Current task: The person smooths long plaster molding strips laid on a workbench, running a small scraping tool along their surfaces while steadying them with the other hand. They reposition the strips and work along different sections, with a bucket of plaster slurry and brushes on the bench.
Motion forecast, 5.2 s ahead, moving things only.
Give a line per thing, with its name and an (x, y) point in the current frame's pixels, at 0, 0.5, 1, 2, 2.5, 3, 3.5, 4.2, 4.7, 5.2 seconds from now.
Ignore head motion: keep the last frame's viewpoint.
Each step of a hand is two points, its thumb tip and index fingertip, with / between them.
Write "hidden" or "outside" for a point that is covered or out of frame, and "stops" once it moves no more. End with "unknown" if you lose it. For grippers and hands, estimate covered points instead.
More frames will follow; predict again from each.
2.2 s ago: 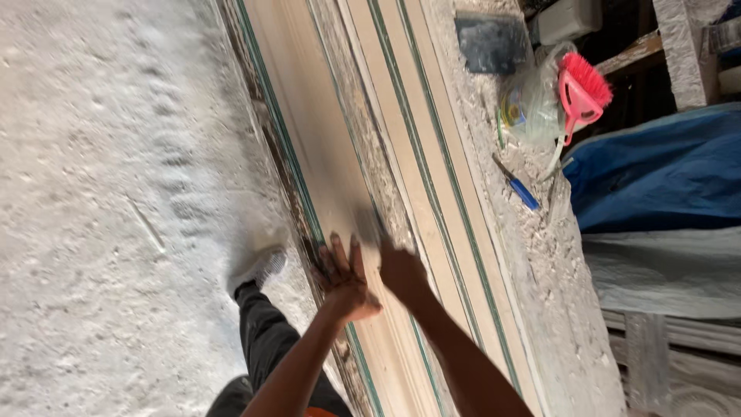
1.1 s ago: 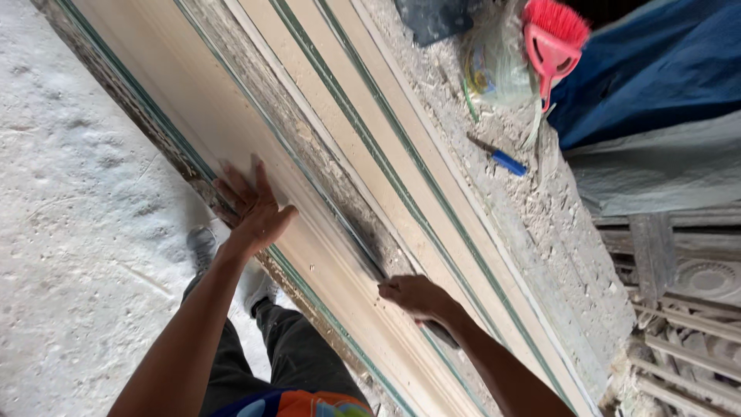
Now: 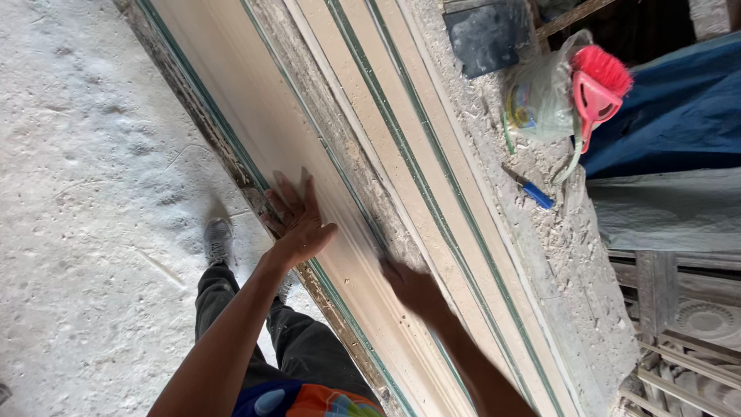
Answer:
small metal scraping tool: (387, 259) (408, 285) (382, 233) (342, 145) (411, 298) (307, 132) (390, 258) (385, 225) (303, 63) (346, 147)
left hand: (338, 230)/(305, 178) (345, 233)/(307, 176) (341, 232)/(307, 176) (347, 232)/(312, 180) (295, 145)/(233, 84) (298, 172)/(233, 94) (304, 171)/(240, 94) (311, 174)/(252, 102) (309, 170)/(251, 101) (310, 172)/(255, 107)
right hand: (387, 271)/(387, 260) (417, 291)/(414, 296) (389, 246)/(386, 226) (322, 128)/(325, 122) (408, 308)/(411, 289) (284, 94)/(290, 101) (387, 269)/(391, 257) (372, 204)/(375, 202) (296, 46)/(300, 72) (344, 159)/(345, 150)

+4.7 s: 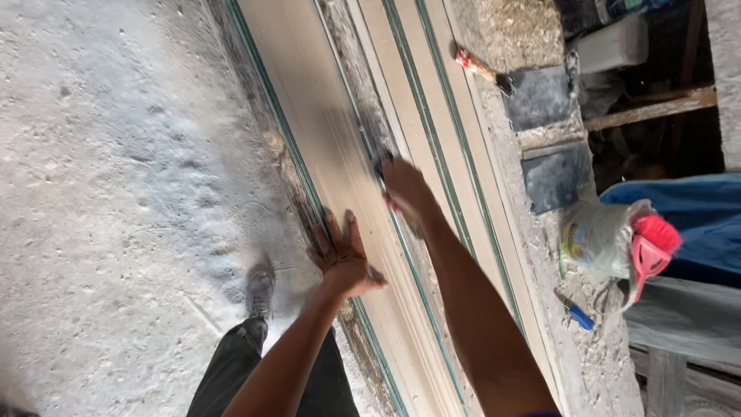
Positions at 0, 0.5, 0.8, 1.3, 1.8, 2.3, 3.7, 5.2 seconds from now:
small metal scraping tool: (394, 185) (412, 251) (368, 144) (401, 252) (383, 193) (352, 103) (364, 168) (303, 4)
left hand: (389, 285)/(346, 215) (389, 286)/(348, 220) (383, 299)/(345, 233) (320, 123)/(283, 47) (308, 103)/(268, 17) (301, 81)/outside (297, 60)/outside (294, 45)/outside
right hand: (390, 172)/(389, 190) (410, 262)/(412, 254) (369, 145)/(370, 153) (404, 258)/(403, 250) (383, 202)/(388, 210) (350, 122)/(355, 120) (359, 173)/(367, 168) outside

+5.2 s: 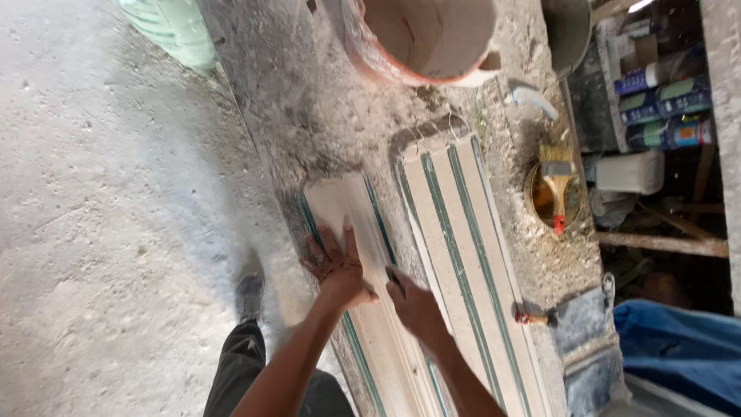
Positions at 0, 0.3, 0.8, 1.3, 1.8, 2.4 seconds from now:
small metal scraping tool: (395, 278) (396, 254) (376, 219) (377, 210) (378, 203) (418, 384)
left hand: (381, 297)/(341, 224) (380, 299)/(340, 228) (382, 305)/(345, 230) (383, 308)/(346, 235) (377, 309)/(340, 238) (360, 328)/(324, 263)
right hand: (385, 271)/(387, 259) (379, 252)/(381, 245) (355, 191)/(359, 183) (378, 231)/(375, 223) (377, 208)/(377, 219) (415, 383)/(414, 385)

